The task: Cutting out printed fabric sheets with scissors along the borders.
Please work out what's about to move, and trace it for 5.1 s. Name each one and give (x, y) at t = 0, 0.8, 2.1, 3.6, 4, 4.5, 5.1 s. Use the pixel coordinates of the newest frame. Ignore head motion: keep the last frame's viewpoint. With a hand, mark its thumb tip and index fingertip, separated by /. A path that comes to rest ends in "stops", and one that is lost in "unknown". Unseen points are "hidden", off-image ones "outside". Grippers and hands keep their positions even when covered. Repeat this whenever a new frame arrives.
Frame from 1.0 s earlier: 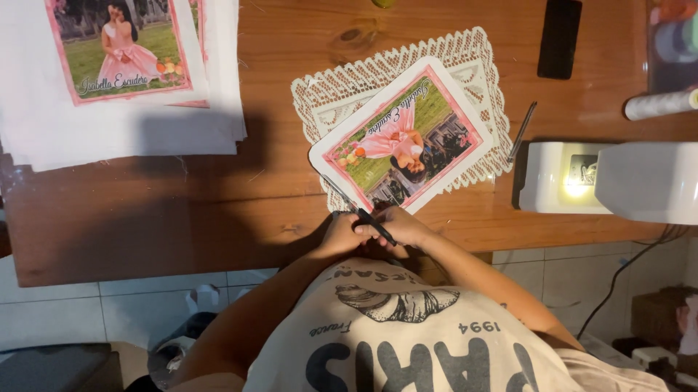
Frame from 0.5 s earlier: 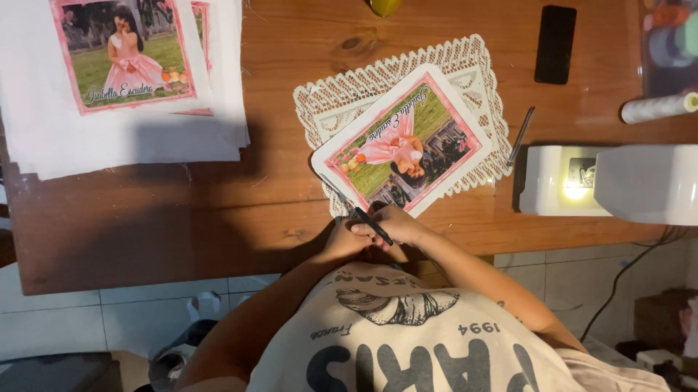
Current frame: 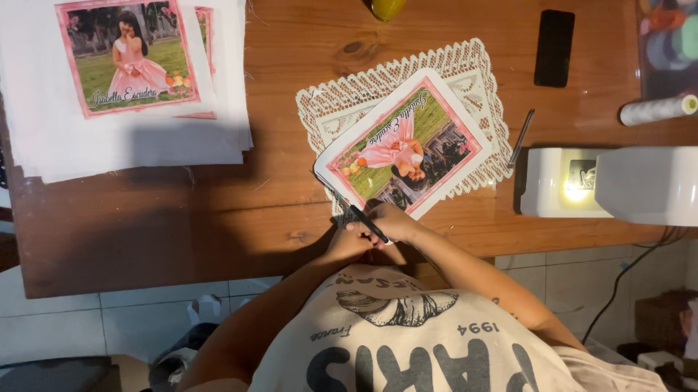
black-handled scissors: (352, 209) (342, 203) (340, 209) (413, 159) (413, 119) (522, 210) (485, 245)
trimmed fabric photo print with pink border: (402, 151) (397, 152) (397, 152) (404, 155) (391, 159) (371, 177) (370, 172)
left hand: (388, 246)/(384, 243) (383, 241)/(379, 239) (341, 263)/(335, 257) (323, 187)/(325, 173) (374, 231)/(390, 215) (400, 228)/(408, 202) (415, 216)/(421, 189)
right hand: (360, 235)/(362, 235) (355, 225)/(356, 228) (359, 231)/(366, 228) (433, 190)/(441, 174) (437, 146)/(443, 126) (500, 225)/(509, 231) (469, 258)/(478, 273)

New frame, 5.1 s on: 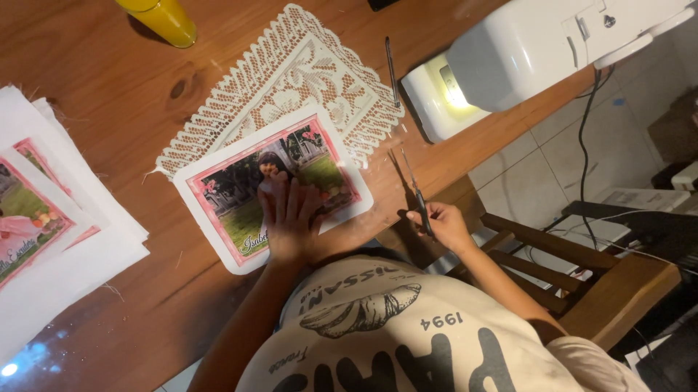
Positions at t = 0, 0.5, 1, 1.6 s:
black-handled scissors: (418, 194) (414, 190) (407, 201) (361, 136)
right hand: (409, 215)/(425, 224) (408, 215)/(423, 222) (405, 225)/(420, 231) (382, 159)/(389, 149)

